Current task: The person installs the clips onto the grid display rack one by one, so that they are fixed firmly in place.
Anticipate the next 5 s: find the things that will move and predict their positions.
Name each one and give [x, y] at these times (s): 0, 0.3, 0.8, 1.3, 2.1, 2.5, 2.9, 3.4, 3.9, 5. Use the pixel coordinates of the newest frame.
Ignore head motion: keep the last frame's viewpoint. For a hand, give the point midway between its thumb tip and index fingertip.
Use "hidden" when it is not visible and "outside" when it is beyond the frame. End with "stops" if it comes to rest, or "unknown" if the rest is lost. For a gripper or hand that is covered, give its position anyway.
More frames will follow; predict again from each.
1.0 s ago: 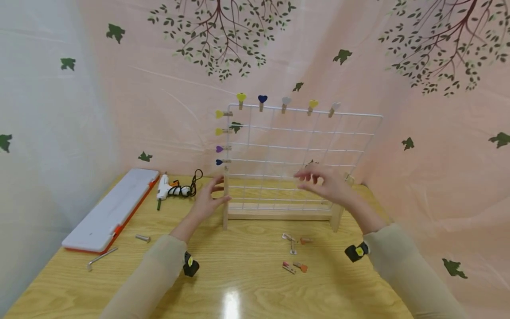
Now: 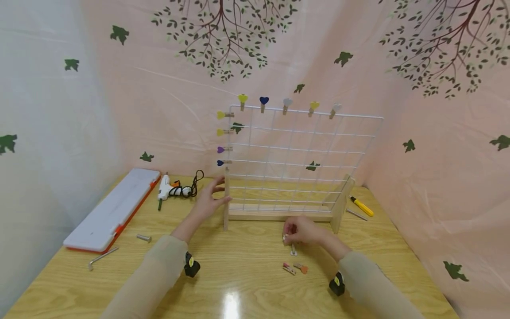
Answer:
wooden clip with white heart: [286, 237] [291, 218] [336, 144] [362, 107] [357, 111] stops
wooden clip with orange heart: [306, 242] [306, 242] [306, 242] [306, 242] [306, 242] [306, 242] [306, 242] [305, 242] [306, 238] [388, 119]
right hand: [285, 237] [292, 219] [338, 145] [369, 101] [363, 105] [323, 168] [306, 226] [304, 244] [306, 237] [393, 112]

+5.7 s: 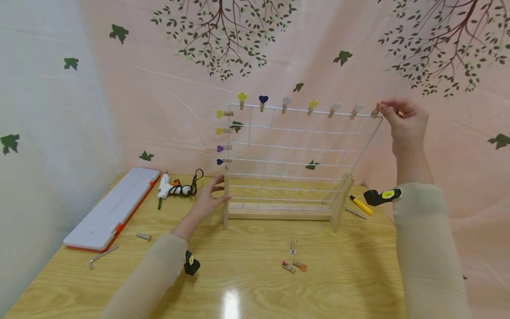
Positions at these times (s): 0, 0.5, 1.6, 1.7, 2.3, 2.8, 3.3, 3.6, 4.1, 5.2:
wooden clip with white heart: [293, 248] [293, 248] [293, 248] [293, 248] [298, 239] [333, 185] [373, 149] [374, 144] [378, 135] [379, 134]
right hand: [381, 104] [384, 106] [292, 247] [292, 250] [296, 238] [335, 186] [378, 152] [380, 148] [382, 138] [302, 218]

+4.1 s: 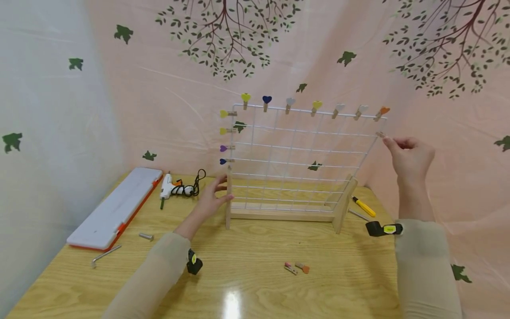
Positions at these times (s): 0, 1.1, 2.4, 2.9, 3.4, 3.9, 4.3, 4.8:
wooden clip with orange heart: [303, 268] [303, 268] [323, 216] [372, 163] [374, 151] stops
right hand: [387, 139] [305, 219] [322, 218] [378, 164] [381, 149] [378, 150] [318, 196] [287, 259]

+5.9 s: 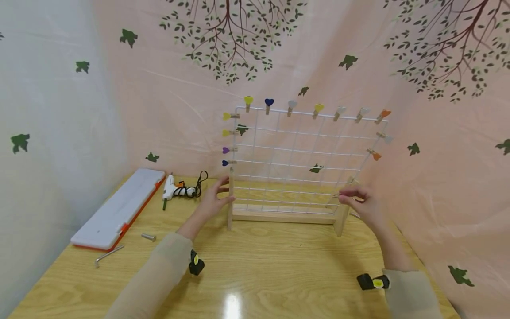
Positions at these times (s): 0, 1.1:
wooden clip with pink heart: [338, 196] [363, 168]
right hand: [340, 195] [369, 169]

